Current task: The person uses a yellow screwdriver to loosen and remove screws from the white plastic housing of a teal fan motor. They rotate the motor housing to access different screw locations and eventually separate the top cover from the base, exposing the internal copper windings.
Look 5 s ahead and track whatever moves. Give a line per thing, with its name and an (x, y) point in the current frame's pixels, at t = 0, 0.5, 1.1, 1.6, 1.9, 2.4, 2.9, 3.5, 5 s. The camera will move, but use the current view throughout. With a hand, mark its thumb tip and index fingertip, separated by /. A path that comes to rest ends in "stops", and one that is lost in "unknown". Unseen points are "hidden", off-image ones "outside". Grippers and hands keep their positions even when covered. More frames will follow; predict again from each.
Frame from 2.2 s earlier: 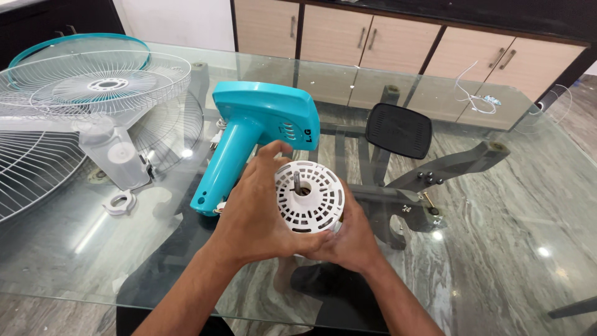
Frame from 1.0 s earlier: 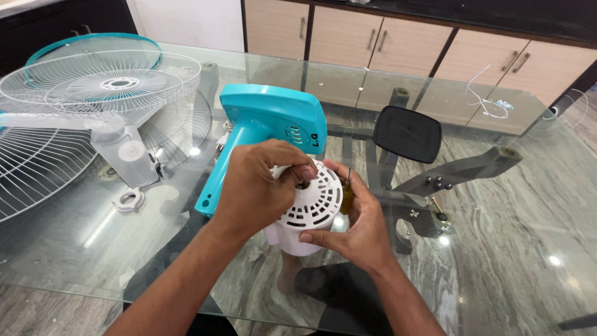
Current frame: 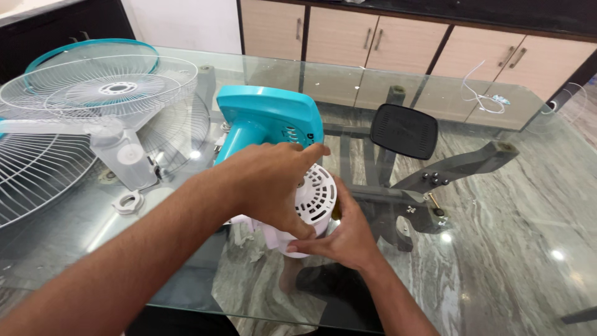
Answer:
white fan motor housing: (287, 239) (286, 238) (286, 238) (287, 244) (284, 244) (292, 243) (291, 249) (295, 247) (293, 252)
yellow screwdriver: (337, 211) (334, 211) (335, 213) (335, 216) (335, 220) (332, 212) (332, 212) (349, 232) (342, 243)
left hand: (303, 237)/(321, 149) (298, 235)/(304, 173) (311, 237)/(310, 168) (318, 240)/(312, 172) (312, 239)/(318, 179) (319, 241)/(317, 180) (309, 242)/(324, 177) (313, 245)/(329, 143) (319, 251)/(330, 142)
right hand: (291, 251)/(312, 174) (288, 252)/(307, 180) (289, 251)/(309, 179) (288, 251)/(310, 181) (287, 250)/(308, 182) (312, 236)/(311, 178) (301, 239)/(304, 187) (343, 235)/(333, 206) (341, 252)/(336, 231)

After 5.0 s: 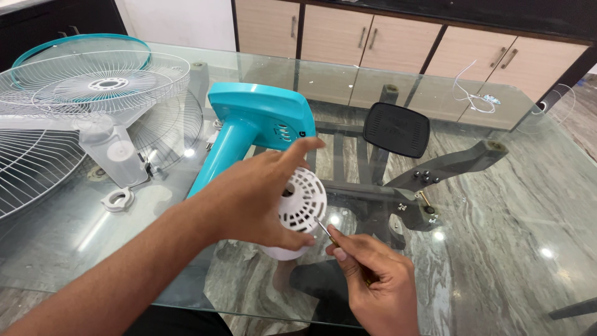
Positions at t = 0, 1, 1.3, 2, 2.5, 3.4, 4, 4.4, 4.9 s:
white vented motor cover: (300, 200) (304, 201) (300, 204) (303, 204) (293, 197) (301, 211) (286, 189) (287, 193) (291, 193)
white fan motor housing: (285, 250) (280, 251) (286, 248) (282, 250) (285, 245) (276, 248) (283, 236) (279, 240) (284, 241)
yellow screwdriver: (334, 241) (333, 238) (326, 231) (323, 222) (324, 217) (327, 225) (329, 230) (313, 239) (319, 232)
left hand: (310, 249)/(322, 139) (307, 244)/(319, 161) (299, 249)/(327, 164) (298, 247)/(321, 159) (286, 237)/(312, 158) (299, 246)/(320, 148) (282, 232)/(304, 142) (281, 236)/(304, 156) (283, 239)/(307, 158)
right hand: (334, 250)/(328, 229) (342, 257)/(331, 231) (353, 252)/(333, 235) (359, 210)/(367, 219) (347, 217)/(347, 223) (337, 207)/(334, 220) (330, 241)/(322, 224) (302, 241)/(303, 233) (316, 237)/(317, 233)

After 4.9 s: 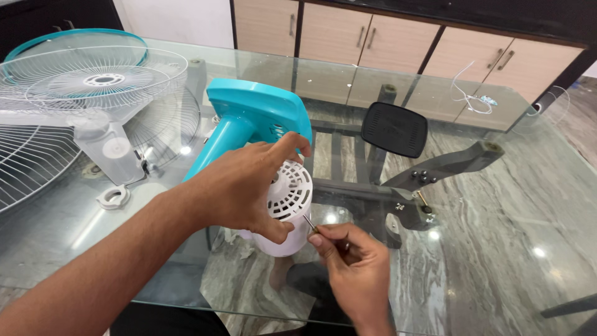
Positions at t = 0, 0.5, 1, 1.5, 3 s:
white vented motor cover: (288, 190) (294, 194) (295, 193) (298, 186) (168, 200)
white fan motor housing: (282, 239) (285, 243) (279, 240) (278, 227) (282, 216)
yellow screwdriver: (316, 231) (340, 232) (319, 227) (318, 233) (320, 239)
left hand: (281, 236)/(305, 156) (293, 236)/(321, 156) (295, 231)/(314, 159) (298, 219)/(318, 158) (191, 210)/(172, 180)
right hand: (313, 236)/(314, 231) (303, 255)/(320, 212) (267, 251)/(303, 185) (268, 253)/(302, 190) (273, 252)/(307, 191)

